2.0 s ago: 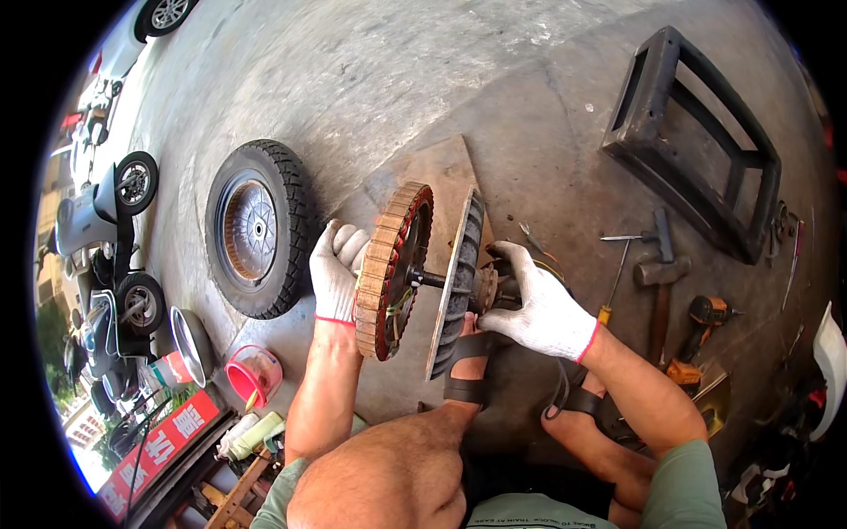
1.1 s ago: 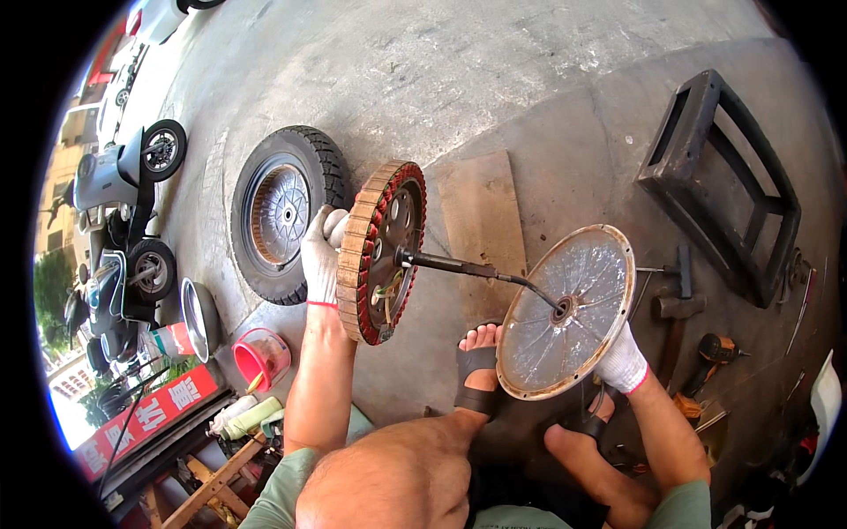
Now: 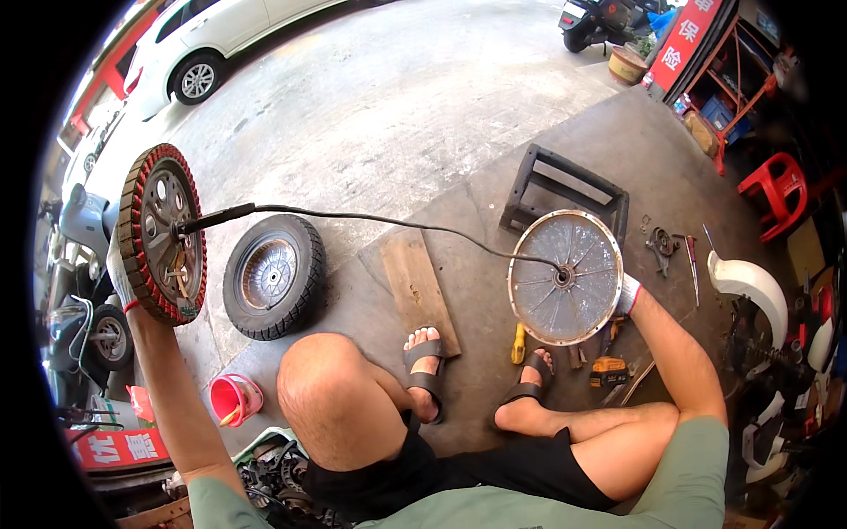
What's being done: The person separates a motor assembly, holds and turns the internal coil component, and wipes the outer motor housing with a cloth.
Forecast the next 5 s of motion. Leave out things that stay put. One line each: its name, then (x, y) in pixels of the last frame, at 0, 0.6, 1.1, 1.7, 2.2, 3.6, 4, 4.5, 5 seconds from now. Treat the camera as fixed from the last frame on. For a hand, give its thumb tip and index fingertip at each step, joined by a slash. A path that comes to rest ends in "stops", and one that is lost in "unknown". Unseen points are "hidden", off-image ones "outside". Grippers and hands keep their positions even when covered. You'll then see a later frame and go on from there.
motor stator with red coils, axle and cable: (163, 234) (181, 253) (310, 251) (368, 276) (373, 283) (378, 289) (395, 287) (412, 293) (440, 292)
round metal motor cover: (565, 276) (635, 274) (634, 316) (589, 340) (547, 333) (522, 325) stops
left hand: (136, 218)/(145, 202) (138, 231)/(145, 226) (261, 221)/(269, 230) (326, 250)/(331, 261) (328, 262)/(333, 272) (335, 264)/(338, 277) (352, 258)/(354, 273) (367, 262)/(369, 276) (396, 257)/(404, 264)
right hand: (581, 262)/(569, 263) (648, 259)/(636, 260) (656, 317)/(642, 316) (615, 344)/(603, 342) (577, 342)/(565, 339) (559, 280)/(556, 272) (436, 304)/(442, 295) (432, 304)/(429, 297) (473, 327)/(464, 313)

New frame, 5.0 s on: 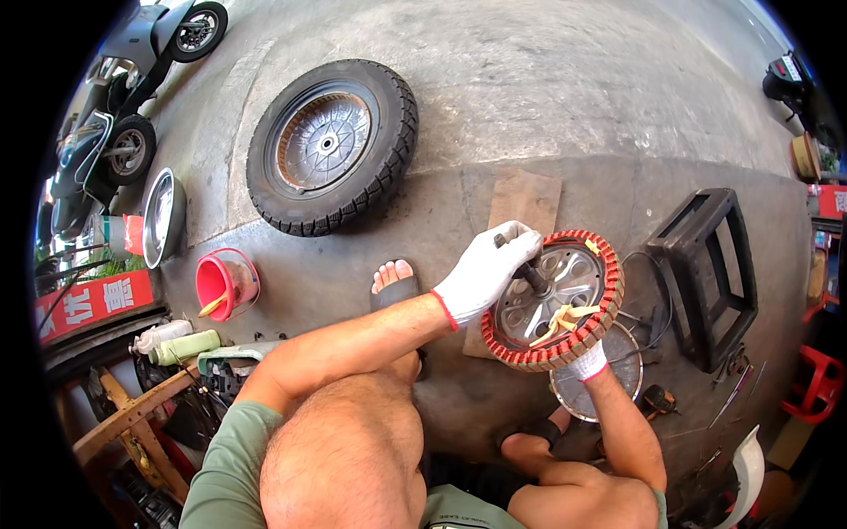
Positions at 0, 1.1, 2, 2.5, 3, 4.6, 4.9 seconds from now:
motor stator with red coils, axle and cable: (553, 298) (546, 299) (545, 295) (548, 297) (541, 291) (524, 283) (529, 284)
left hand: (537, 239)/(540, 251) (537, 274)/(532, 278) (517, 246)/(515, 267) (520, 247)/(517, 269) (512, 241)/(517, 261) (504, 245)/(501, 259) (504, 246)/(502, 259)
right hand: (551, 337)/(556, 322) (550, 324)/(549, 309) (553, 318)/(551, 302) (552, 322)/(554, 309) (547, 309)/(544, 298) (568, 264)/(578, 256) (612, 247)/(609, 237)

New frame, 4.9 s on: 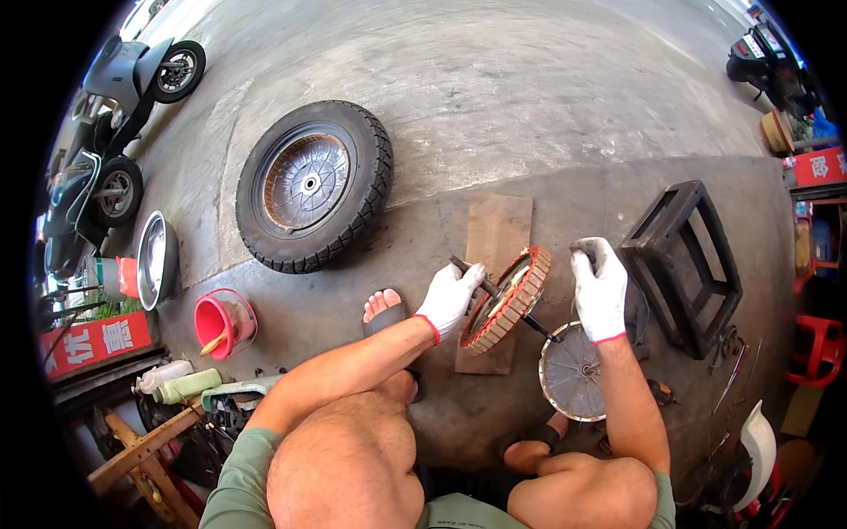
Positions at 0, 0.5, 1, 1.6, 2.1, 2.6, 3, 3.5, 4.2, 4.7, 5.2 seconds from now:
right hand: (580, 256)/(576, 247) (540, 309)/(537, 302) (537, 315)/(536, 315) (536, 315)/(532, 307) (537, 316)/(531, 305) (537, 316)/(532, 305) (536, 316)/(531, 307) (528, 314)/(527, 309) (527, 326)/(531, 315) (532, 327)/(535, 316) (532, 333)/(537, 318)

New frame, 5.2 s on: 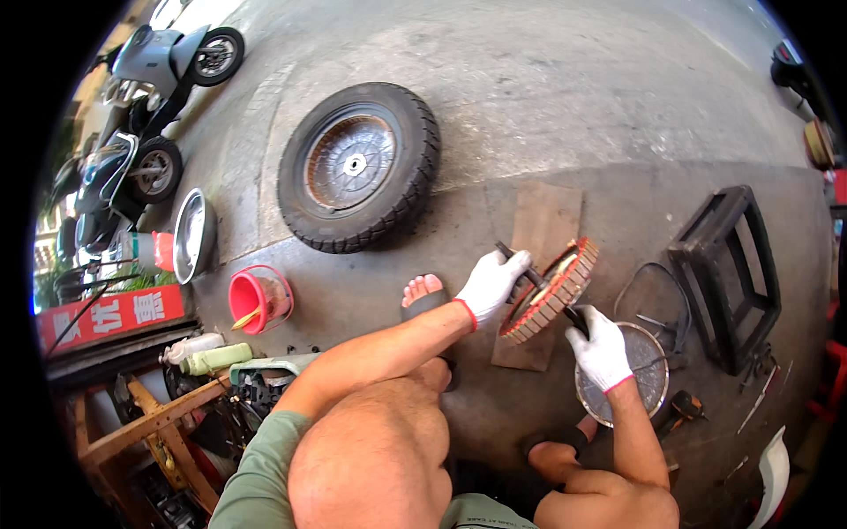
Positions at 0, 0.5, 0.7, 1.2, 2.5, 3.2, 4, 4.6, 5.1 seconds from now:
left hand: (526, 256)/(525, 271) (510, 248)/(514, 265) (506, 247)/(513, 260) (483, 239)/(500, 257) (501, 189)/(506, 191) (503, 195)/(510, 193) (500, 199)/(506, 196) (506, 200)/(511, 196) (607, 219)/(606, 213)
right hand: (573, 329)/(579, 314) (701, 370)/(703, 360) (680, 395)/(680, 388) (633, 398)/(636, 385) (630, 405)/(640, 393) (629, 403)/(637, 391) (617, 405)/(629, 391) stops

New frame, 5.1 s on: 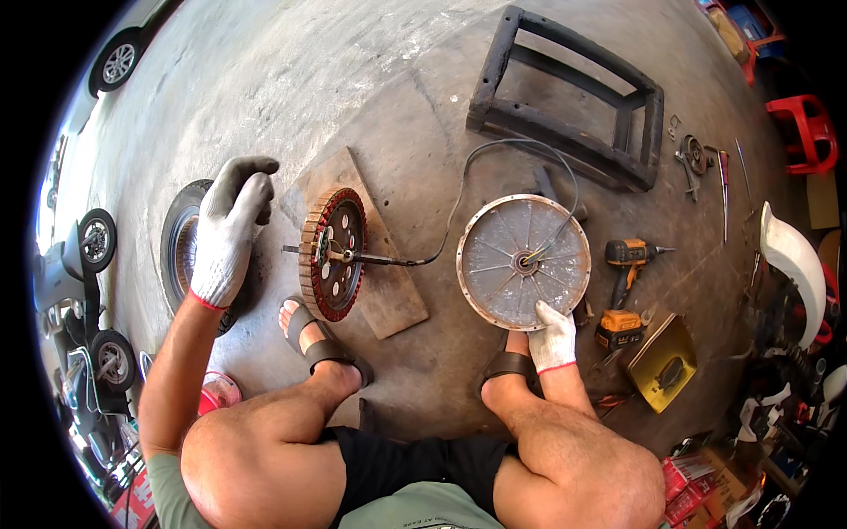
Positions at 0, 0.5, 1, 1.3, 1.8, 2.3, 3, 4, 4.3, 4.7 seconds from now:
motor stator with red coils, axle and cable: (333, 254) (333, 254) (333, 254) (333, 254) (333, 254) (333, 254) (333, 254) (333, 254) (264, 278) (269, 275)
round metal motor cover: (524, 262) (519, 262) (513, 266) (512, 269) (512, 264) (521, 266) (549, 261) (576, 257) (573, 257) (565, 259)
left hand: (266, 181)/(279, 173) (525, 256)/(521, 242) (513, 253)/(507, 244) (515, 258)/(509, 248) (510, 240)/(503, 235) (504, 249)/(500, 251) (494, 242)/(493, 239) (264, 233)/(259, 217) (265, 270)/(265, 250) (268, 265)/(268, 243)
right hand: (537, 305)/(547, 282) (533, 304)/(544, 283) (535, 304)/(540, 281) (534, 304)/(541, 279) (535, 299)/(544, 273) (548, 294)/(554, 277) (573, 296)/(586, 274) (600, 294)/(605, 278) (595, 290)/(595, 277) (589, 290)/(594, 274)

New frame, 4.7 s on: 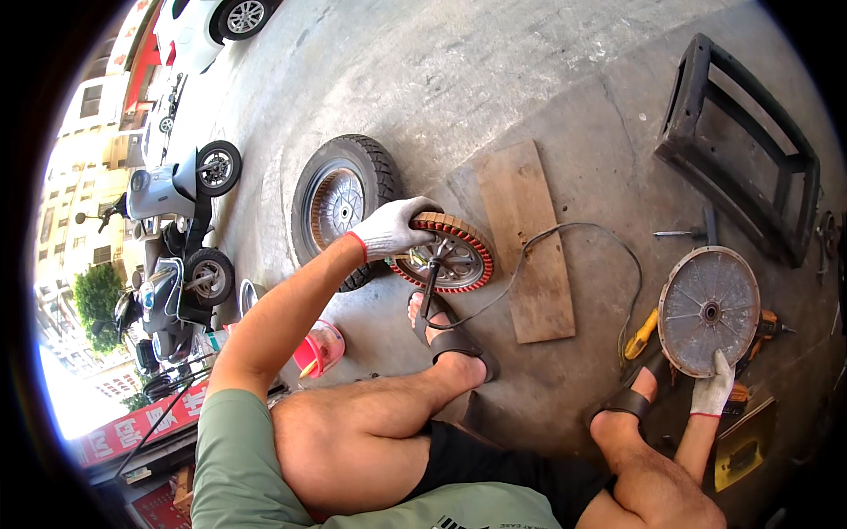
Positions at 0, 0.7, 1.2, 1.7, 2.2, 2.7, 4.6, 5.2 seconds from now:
motor stator with red coils, axle and cable: (442, 253) (445, 251) (459, 250) stops
round metal motor cover: (709, 312) (700, 309) (700, 316) (669, 314) (646, 308) (639, 305) (641, 293) (639, 302)
left hand: (433, 238)/(436, 214) (438, 227)/(442, 200) (428, 191)/(436, 171) (615, 291)/(611, 250) (602, 311)/(612, 291) (596, 313)/(612, 285) (600, 305)/(617, 271) (590, 308)/(603, 286)
right hand: (720, 351)/(727, 336) (721, 351)/(725, 334) (721, 356)/(731, 340) (707, 351)/(714, 327) (662, 341)/(663, 322) (646, 336)/(634, 311) (640, 332)/(643, 299) (679, 336)/(674, 313)

